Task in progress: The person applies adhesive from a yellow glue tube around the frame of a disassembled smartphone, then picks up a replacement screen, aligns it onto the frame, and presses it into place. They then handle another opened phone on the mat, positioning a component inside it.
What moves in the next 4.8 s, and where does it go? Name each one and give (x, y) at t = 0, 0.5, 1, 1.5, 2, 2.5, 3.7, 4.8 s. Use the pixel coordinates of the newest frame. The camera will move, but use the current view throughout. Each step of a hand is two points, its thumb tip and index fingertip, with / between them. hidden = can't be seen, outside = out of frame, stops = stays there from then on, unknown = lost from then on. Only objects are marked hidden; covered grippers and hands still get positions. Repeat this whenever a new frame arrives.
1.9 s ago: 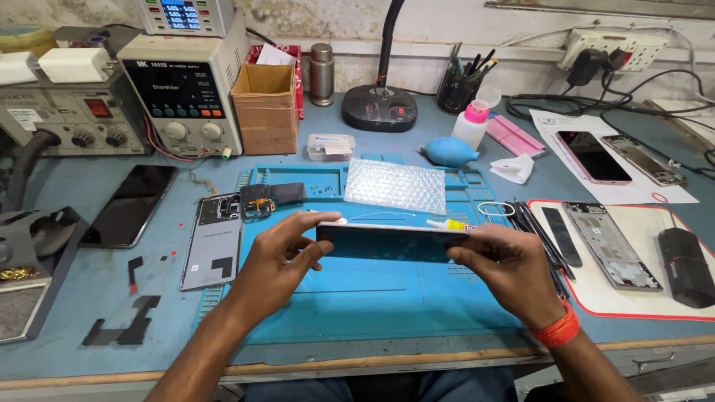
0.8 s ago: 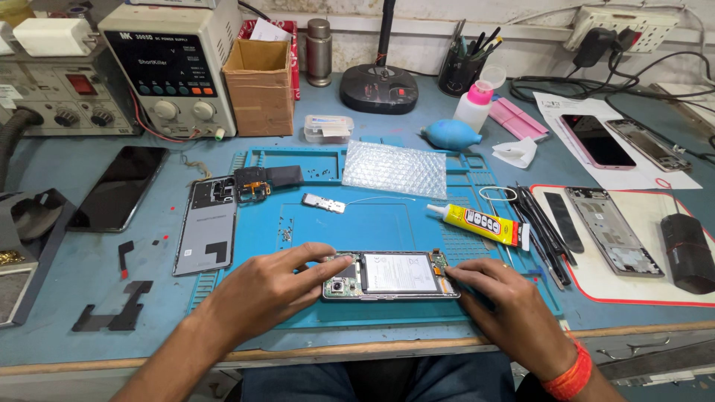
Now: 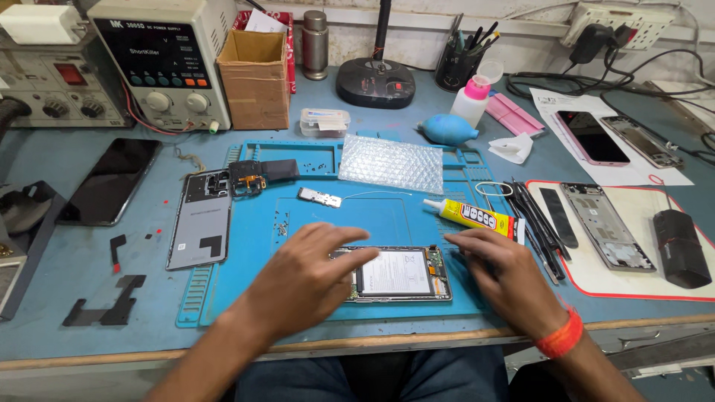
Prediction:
left hand: (348, 279)/(371, 254) (408, 280)/(426, 253) (405, 270)/(423, 251) (397, 272)/(424, 253) (398, 269)/(424, 252) (396, 270)/(422, 257) (335, 269)/(360, 256) (329, 268)/(356, 257)
right hand: (470, 261)/(450, 238) (463, 261)/(440, 243) (467, 266)/(437, 246) (465, 269)/(436, 248) (467, 264)/(434, 250) (446, 262)/(435, 257) (456, 263)/(437, 248) (459, 258)/(444, 243)

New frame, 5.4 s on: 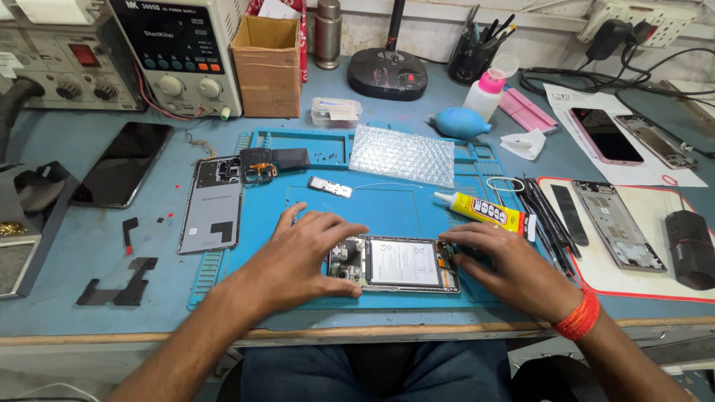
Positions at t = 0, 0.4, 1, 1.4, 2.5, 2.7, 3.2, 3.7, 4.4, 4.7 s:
opened smartphone with exposed battery: (394, 265) (407, 254) (409, 246) (397, 236) (388, 233) stops
small speaker module with thin white cable: (331, 186) (331, 186) (334, 190) (348, 191) (374, 255) (373, 255) (379, 260) (377, 260) (370, 255) (370, 255)
left hand: (358, 296)/(367, 231) (367, 263)/(370, 224) (325, 195)/(345, 179) (353, 199)/(364, 173) (382, 269)/(391, 249) (380, 267)/(390, 250) (385, 270)/(392, 258) (381, 270)/(389, 257) (378, 261)/(386, 247) (376, 259)/(385, 246)
right hand: (457, 263)/(443, 238) (472, 258)/(457, 238) (461, 286)/(450, 246) (431, 288)/(432, 260) (418, 279)/(419, 273) (418, 277)/(422, 273) (419, 275)/(418, 267) (402, 277)/(400, 270) (395, 276)/(397, 267) (395, 276)/(400, 268)

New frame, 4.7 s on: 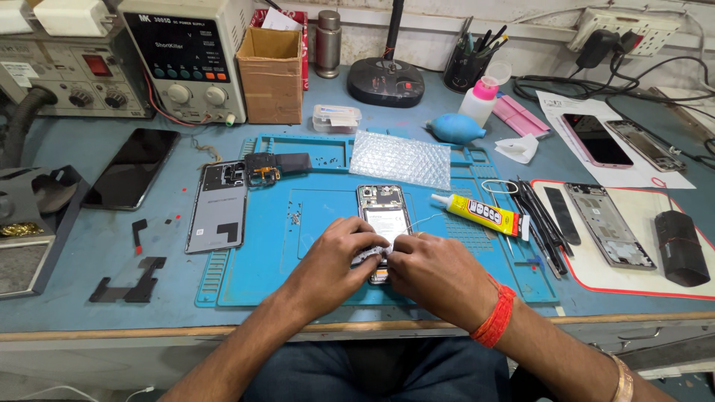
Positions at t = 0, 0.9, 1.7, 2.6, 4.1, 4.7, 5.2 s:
left hand: (376, 260)/(385, 247) (376, 260)/(383, 249) (376, 261)/(383, 251) (375, 260)/(381, 249) (390, 266)/(383, 245) (383, 269)/(381, 242) (358, 272)/(362, 245)
right hand: (394, 276)/(399, 269) (394, 282)/(399, 276) (394, 280)/(401, 275) (397, 282)/(394, 272) (395, 262)/(397, 251) (430, 249)/(424, 234) (414, 272)/(413, 256)

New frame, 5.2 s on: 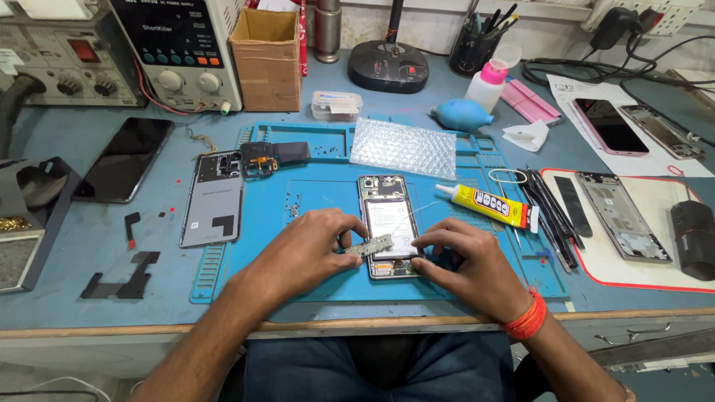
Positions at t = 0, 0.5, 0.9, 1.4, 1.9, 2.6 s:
small speaker module with thin white cable: (370, 246) (370, 240) (382, 240) (411, 249) (422, 260) (434, 243)
left hand: (360, 265)/(364, 237) (360, 258)/(367, 234) (366, 245)/(370, 226) (386, 248)/(399, 227) (396, 259)/(406, 233) (397, 255)/(398, 237)
right hand: (417, 265)/(416, 249) (413, 256)/(417, 250) (422, 248)/(423, 243) (434, 261)/(457, 201) (435, 283)/(431, 248) (462, 253)/(462, 239)

